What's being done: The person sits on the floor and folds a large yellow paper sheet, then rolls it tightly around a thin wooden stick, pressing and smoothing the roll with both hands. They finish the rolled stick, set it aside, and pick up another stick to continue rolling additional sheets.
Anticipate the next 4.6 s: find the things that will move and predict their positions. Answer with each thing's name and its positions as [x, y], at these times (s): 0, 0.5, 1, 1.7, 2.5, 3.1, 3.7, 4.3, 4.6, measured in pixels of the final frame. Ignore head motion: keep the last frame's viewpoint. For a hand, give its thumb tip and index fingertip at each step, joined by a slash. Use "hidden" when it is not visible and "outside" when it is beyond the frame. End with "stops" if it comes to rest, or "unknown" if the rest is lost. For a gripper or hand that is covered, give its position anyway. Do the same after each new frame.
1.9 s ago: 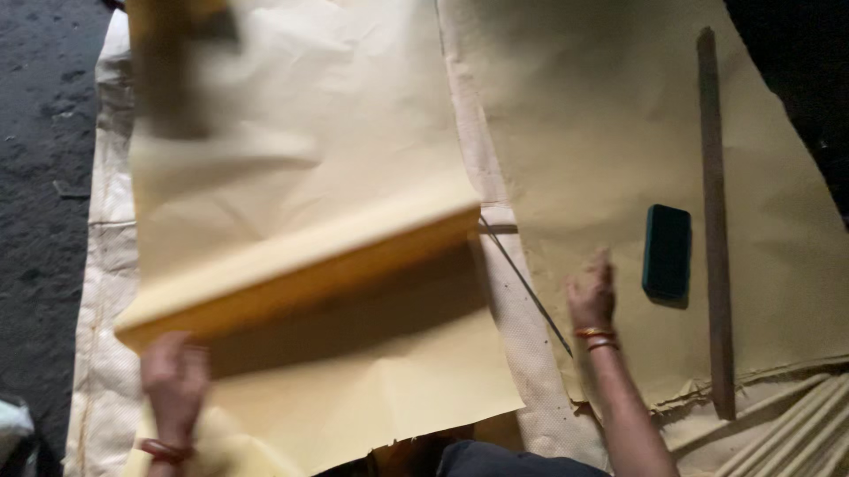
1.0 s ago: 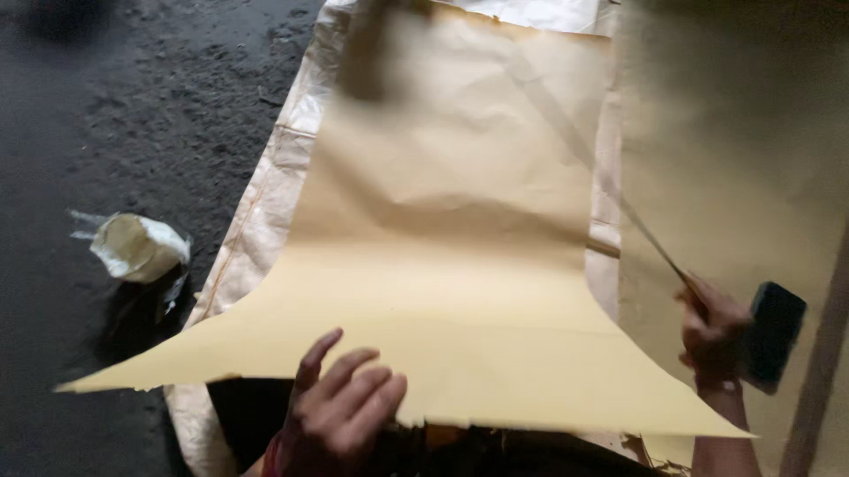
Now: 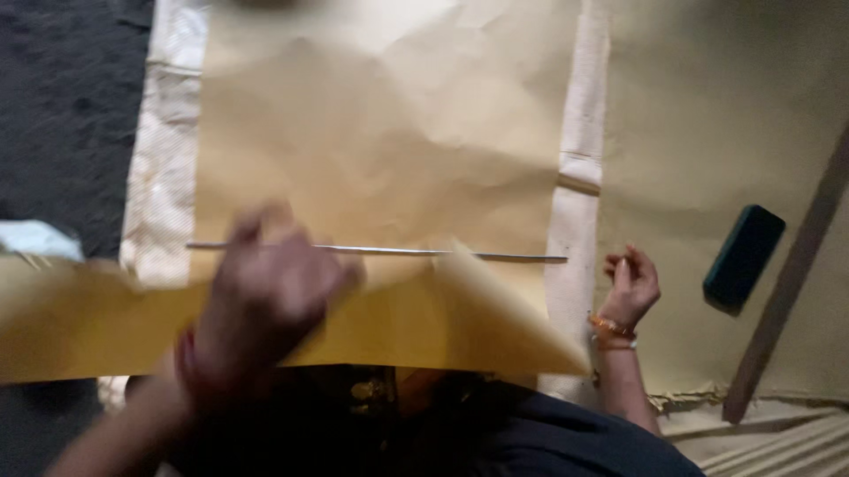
large yellow paper sheet: [378, 212] [393, 108] [390, 123] [409, 126] [406, 124] [408, 135] [390, 139] [407, 140] [419, 135]
thin dark rod: [378, 252] [393, 219] [393, 241] [395, 267] [395, 267] [392, 268] [384, 268] [398, 271] [404, 268]
left hand: [320, 263]/[328, 275] outside [312, 267]/[317, 240] [370, 238]/[371, 233] [260, 244]/[257, 235] [328, 245]/[322, 242] [254, 256]/[236, 249] [283, 251]/[265, 243] [373, 228]/[379, 225]
right hand: [620, 261]/[627, 246] [453, 319]/[466, 276] [465, 297]/[480, 258] [461, 254]/[449, 235] [521, 265]/[537, 259] [479, 255]/[483, 251] [509, 269]/[533, 268] [517, 266]/[537, 264] [439, 246]/[435, 238]

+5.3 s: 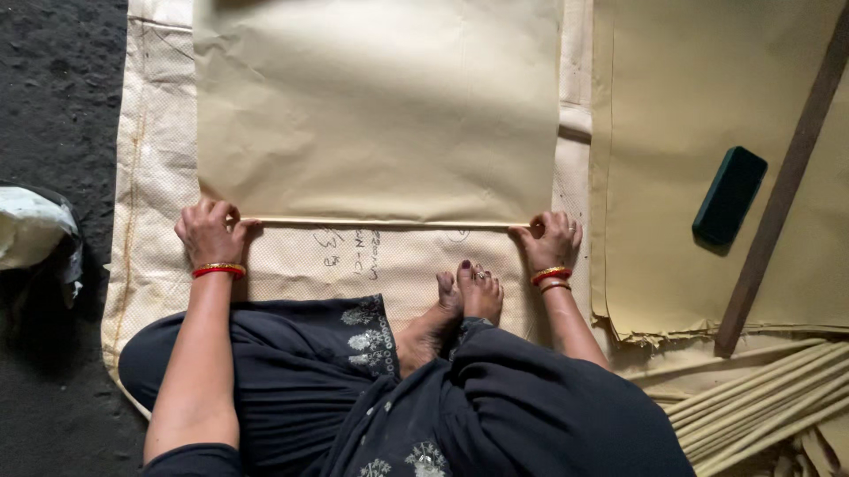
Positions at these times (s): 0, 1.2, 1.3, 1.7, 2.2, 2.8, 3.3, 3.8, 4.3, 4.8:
large yellow paper sheet: [378, 113] [379, 122] [382, 114] [406, 111] [396, 115] [381, 126] [396, 115] [405, 120] [391, 133] [400, 126]
thin dark rod: [382, 224] [378, 227] [380, 225] [403, 223] [391, 223] [387, 229] [395, 221] [396, 230] [388, 234] [396, 227]
left hand: [258, 222]/[236, 221] [268, 229]/[245, 222] [243, 222]/[226, 216] [357, 211]/[358, 203] [323, 208]/[325, 205] [266, 232]/[248, 221] [269, 218]/[266, 221] [346, 232]/[344, 224] [281, 239]/[259, 226] [264, 222]/[262, 223]
right hand: [509, 230]/[534, 227] [477, 232]/[503, 231] [502, 229]/[528, 224] [407, 218]/[403, 212] [448, 218]/[441, 213] [507, 233]/[523, 225] [525, 226]/[528, 227] [425, 225]/[414, 217] [496, 240]/[511, 230] [520, 230]/[528, 228]

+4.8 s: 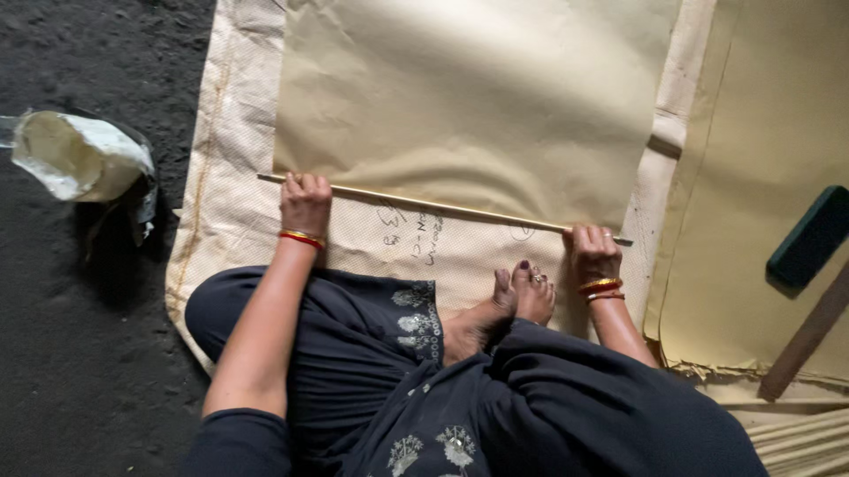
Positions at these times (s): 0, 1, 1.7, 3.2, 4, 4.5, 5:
large yellow paper sheet: [467, 106] [470, 115] [456, 117] [471, 142] [431, 160] [450, 133] [447, 143]
thin dark rod: [444, 209] [451, 193] [438, 222] [459, 227] [424, 233] [440, 192] [434, 201]
left hand: [315, 184]/[313, 185] [360, 151]/[310, 124] [439, 225]/[434, 212] [452, 228]/[442, 215] [442, 241]/[426, 226] [443, 194]/[437, 177] [443, 207]/[428, 194]
right hand: [570, 233]/[578, 232] [540, 183]/[600, 177] [550, 223]/[577, 176] [495, 177]/[536, 158] [469, 201]/[506, 176] [490, 155]/[526, 122] [574, 150]/[613, 136]

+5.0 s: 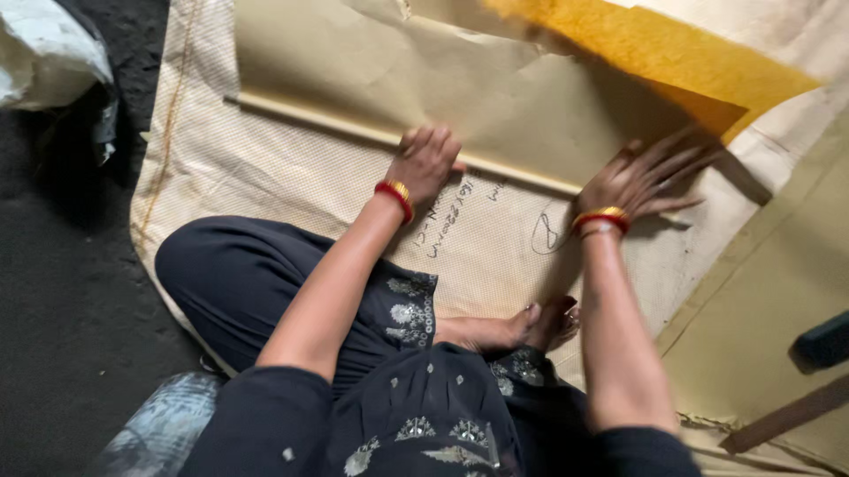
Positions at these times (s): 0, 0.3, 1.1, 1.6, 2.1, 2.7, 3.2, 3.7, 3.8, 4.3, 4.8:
large yellow paper sheet: [491, 93] [503, 60] [461, 98] [492, 190] [502, 166] [508, 211] [529, 170] [545, 132] [546, 122] [481, 175] [471, 125]
thin dark rod: [458, 159] [471, 118] [448, 121] [483, 208] [506, 168] [508, 212] [532, 171] [545, 133] [550, 123] [482, 176] [471, 127]
left hand: [466, 169]/[453, 149] [484, 121]/[472, 90] [455, 132]/[443, 105] [465, 204]/[466, 184] [465, 146]/[455, 119] [470, 170]/[461, 121] [455, 115]/[433, 62] [450, 74]/[448, 46] [443, 95]/[446, 73] [390, 138]/[393, 125] [393, 110]/[384, 90]
right hand: [638, 142]/[692, 135] [651, 73]/[724, 44] [650, 68]/[724, 45] [486, 188]/[534, 170] [537, 81]/[593, 61] [490, 164]/[541, 147] [481, 105]/[530, 81] [456, 53]/[509, 18] [466, 31]/[520, 1] [530, 152]/[584, 136] [588, 57]/[654, 40]

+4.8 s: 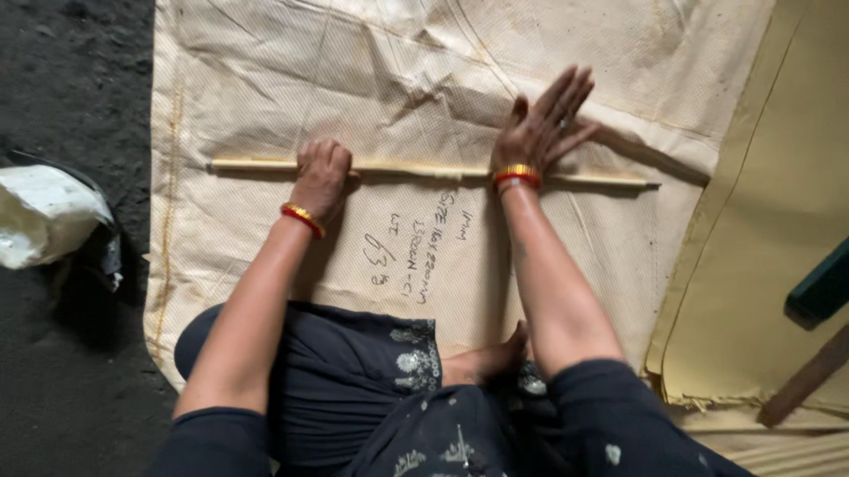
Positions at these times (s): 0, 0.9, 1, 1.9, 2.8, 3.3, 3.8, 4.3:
large yellow paper sheet: [434, 174] [507, 205] [507, 195] [509, 125] [484, 162] [483, 109] [428, 183] [397, 181]
thin dark rod: [434, 175] [510, 207] [507, 195] [509, 125] [484, 164] [484, 110] [428, 185] [397, 181]
left hand: [363, 176]/[350, 162] [379, 144]/[340, 104] [374, 158]/[334, 120] [376, 129]/[370, 114] [353, 120]/[300, 76] [377, 115]/[385, 79] [343, 179]/[334, 167] [338, 184]/[320, 177]
right hand: [519, 94]/[571, 67] [391, 167]/[426, 132] [385, 127]/[426, 89] [412, 62]/[447, 6] [357, 103]/[397, 62] [378, 34]/outside [494, 153]/[536, 115] [534, 108]/[589, 81]

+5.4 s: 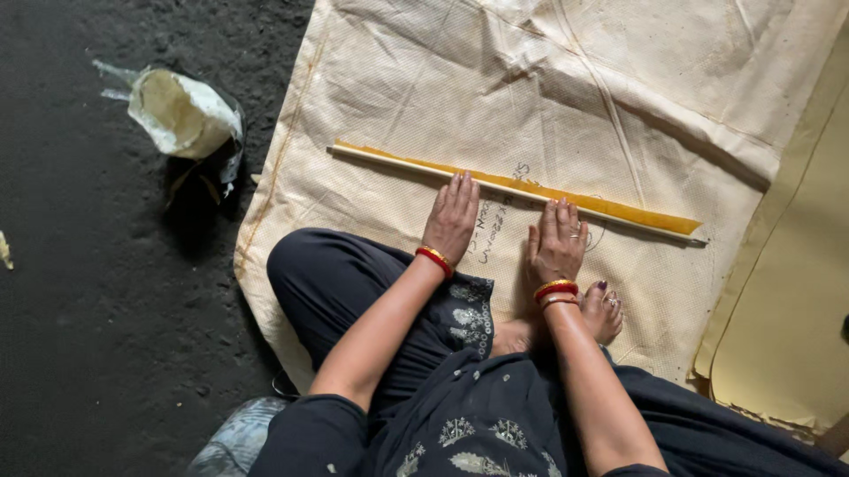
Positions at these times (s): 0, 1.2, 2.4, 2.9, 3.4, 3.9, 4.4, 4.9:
large yellow paper sheet: [517, 189] [607, 196] [515, 173] [500, 173] [510, 178] stops
thin dark rod: [517, 195] hidden [523, 176] [515, 174] [520, 181] [513, 182] stops
left hand: [463, 204]/[475, 176] [537, 183]/[539, 160] [527, 195]/[531, 170] [525, 201]/[525, 176] [529, 197]/[529, 172] [519, 194]/[521, 171] [511, 195]/[516, 169] [502, 204]/[514, 172]
right hand: [531, 223]/[552, 195] [259, 133]/[225, 113] [448, 132]/[417, 150] [398, 134]/[378, 140] [435, 139]/[410, 150] [447, 161]/[412, 150] [465, 158]/[436, 160] [487, 157]/[460, 168]

